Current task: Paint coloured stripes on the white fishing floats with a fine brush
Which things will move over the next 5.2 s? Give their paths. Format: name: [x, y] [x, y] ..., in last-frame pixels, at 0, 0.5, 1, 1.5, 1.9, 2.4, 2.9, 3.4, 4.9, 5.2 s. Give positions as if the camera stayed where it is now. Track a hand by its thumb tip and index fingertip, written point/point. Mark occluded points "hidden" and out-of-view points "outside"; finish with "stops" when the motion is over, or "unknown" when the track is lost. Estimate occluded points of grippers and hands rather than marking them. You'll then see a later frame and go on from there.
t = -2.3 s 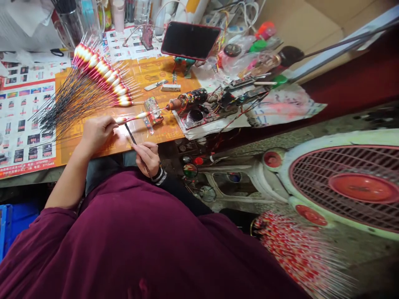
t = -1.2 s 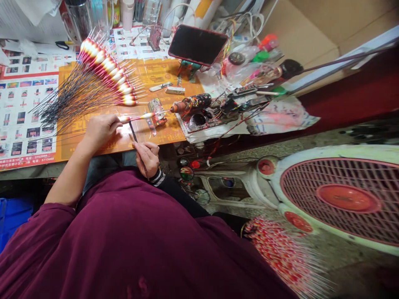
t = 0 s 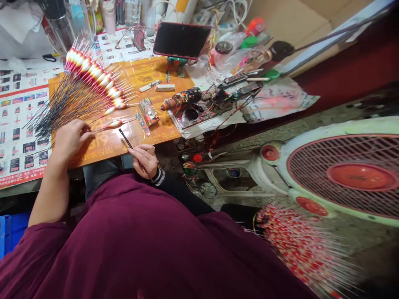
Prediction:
bunch of white and red fishing floats: [113, 124] [130, 111] [135, 109] [137, 113] [137, 113] [137, 113] [115, 94] [112, 92] [130, 110] [133, 109]
left hand: [92, 131]/[90, 132] [106, 127]/[103, 128] [110, 125]/[108, 128] [111, 128]/[111, 130] [112, 129]/[110, 130] [111, 128]/[110, 130] [89, 109]/[93, 110] [91, 111]/[88, 114] [105, 126]/[102, 128] [109, 127]/[107, 129]

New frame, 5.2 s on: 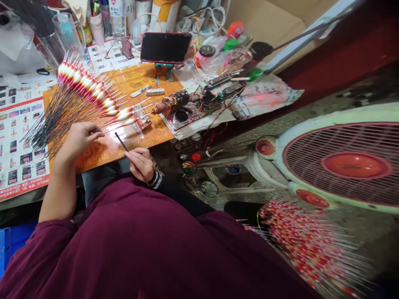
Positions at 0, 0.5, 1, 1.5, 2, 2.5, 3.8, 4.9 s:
bunch of white and red fishing floats: [125, 116] [127, 118] [127, 118] [128, 119] [128, 118] [128, 117] [106, 102] [120, 115]
left hand: [103, 135]/[101, 137] [105, 136]/[103, 137] [104, 136]/[103, 138] [104, 136]/[103, 137] [106, 136]/[103, 138] [104, 136]/[102, 138] [80, 118]/[76, 120] [98, 133]/[95, 136]

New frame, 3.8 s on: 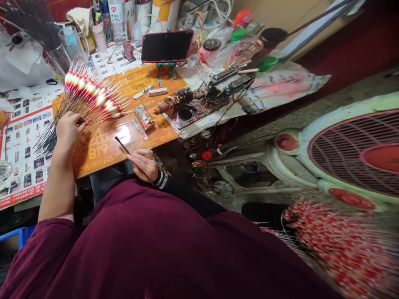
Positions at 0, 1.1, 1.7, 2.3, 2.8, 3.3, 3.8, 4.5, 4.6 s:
bunch of white and red fishing floats: [110, 106] [123, 118] [130, 119] [131, 120] [132, 120] [132, 120] [122, 108] [111, 106] [112, 105]
left hand: [87, 123]/[83, 125] [103, 137]/[101, 139] [109, 139]/[108, 140] [109, 139]/[110, 140] [111, 140]/[110, 141] [111, 140]/[109, 141] [100, 133]/[101, 136] [92, 124]/[91, 127] [94, 126]/[93, 128]

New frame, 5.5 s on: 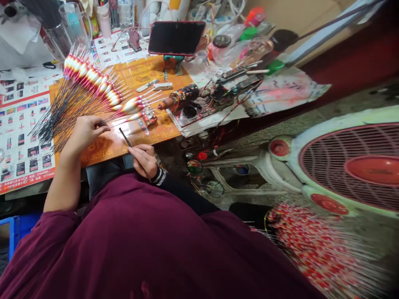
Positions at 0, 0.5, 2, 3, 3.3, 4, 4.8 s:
bunch of white and red fishing floats: [132, 105] [135, 110] [109, 91] [120, 102] [121, 108] [132, 109] [134, 111]
left hand: [108, 129]/[107, 130] [110, 130]/[109, 131] [86, 112]/[87, 116] [102, 125]/[97, 128] [102, 129]/[98, 130] [107, 131]/[106, 133] [109, 133]/[106, 134]

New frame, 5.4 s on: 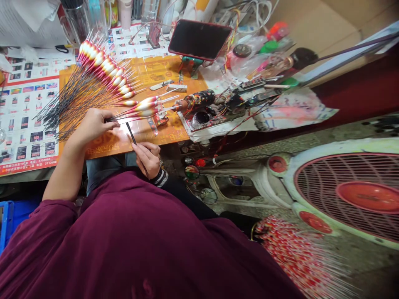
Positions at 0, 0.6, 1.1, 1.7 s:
fine black paintbrush: [137, 145] [138, 151] [140, 155] [140, 157]
bunch of white and red fishing floats: [147, 107] [77, 8] outside hidden
left hand: [118, 126]/[115, 127] [66, 90]/[75, 92] [37, 89]/[49, 92] outside
right hand: [137, 156]/[131, 146] [141, 160]/[135, 149] [141, 161]/[135, 153] [140, 161]/[135, 153]

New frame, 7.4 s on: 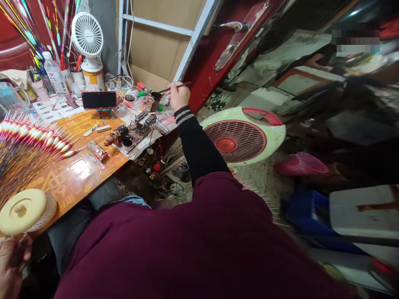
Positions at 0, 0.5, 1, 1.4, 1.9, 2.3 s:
glass mug with cream lid: hidden [29, 213] [36, 219] [30, 227] outside outside
right hand: [172, 80]/[167, 88] [157, 86]/[156, 94] unknown

